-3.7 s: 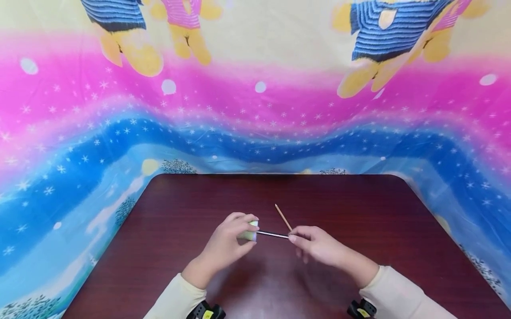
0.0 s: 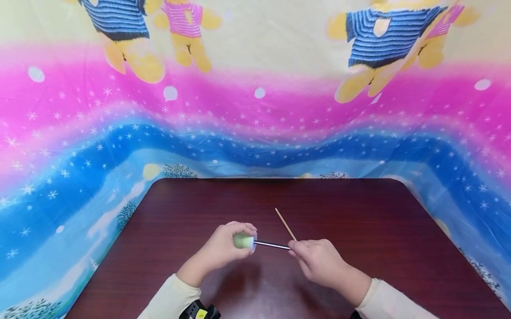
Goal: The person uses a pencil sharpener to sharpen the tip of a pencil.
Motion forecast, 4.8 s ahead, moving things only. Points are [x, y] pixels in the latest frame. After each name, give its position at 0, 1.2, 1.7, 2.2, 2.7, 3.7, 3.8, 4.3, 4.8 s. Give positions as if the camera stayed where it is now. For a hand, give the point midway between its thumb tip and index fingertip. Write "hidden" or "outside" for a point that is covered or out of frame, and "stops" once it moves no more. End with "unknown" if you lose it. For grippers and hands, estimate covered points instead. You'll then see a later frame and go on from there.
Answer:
black pencil: [276, 246] [278, 241] [280, 244] [281, 245] [276, 242] [275, 237] [274, 236] [276, 242] [281, 243]
right hand: [292, 249] [293, 243] [293, 254] [294, 255] [292, 246] [287, 247] [287, 239] [289, 246] [293, 253]

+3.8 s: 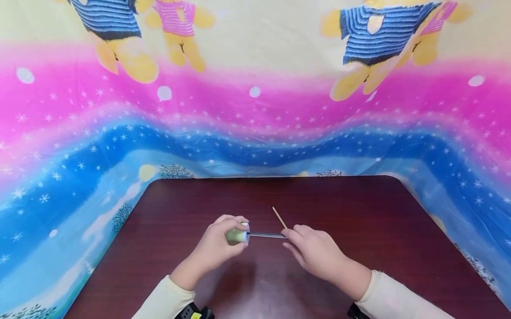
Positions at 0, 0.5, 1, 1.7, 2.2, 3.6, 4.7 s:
green and white pencil sharpener: [238, 235] [240, 240] [248, 236] stops
black pencil: [271, 236] [273, 241] [278, 243] stops
right hand: [284, 239] [285, 245] [290, 252] [287, 250] [290, 257] [288, 252] [295, 257]

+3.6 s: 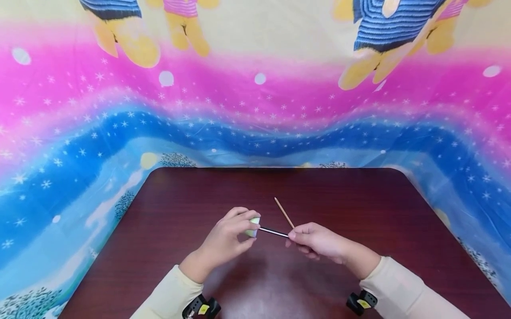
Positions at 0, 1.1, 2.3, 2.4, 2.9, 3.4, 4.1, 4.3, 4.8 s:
green and white pencil sharpener: [251, 227] [250, 228] [234, 215] [234, 215] [236, 216] [236, 214] [238, 213] stops
black pencil: [279, 234] [280, 237] [285, 220] [285, 219] [296, 215] [299, 211] [305, 210] [307, 211] [306, 215]
left hand: [258, 236] [254, 235] [245, 221] [245, 220] [246, 221] [245, 218] stops
right hand: [291, 244] [299, 249] [300, 229] [300, 229] [304, 227] [307, 221] [313, 219] stops

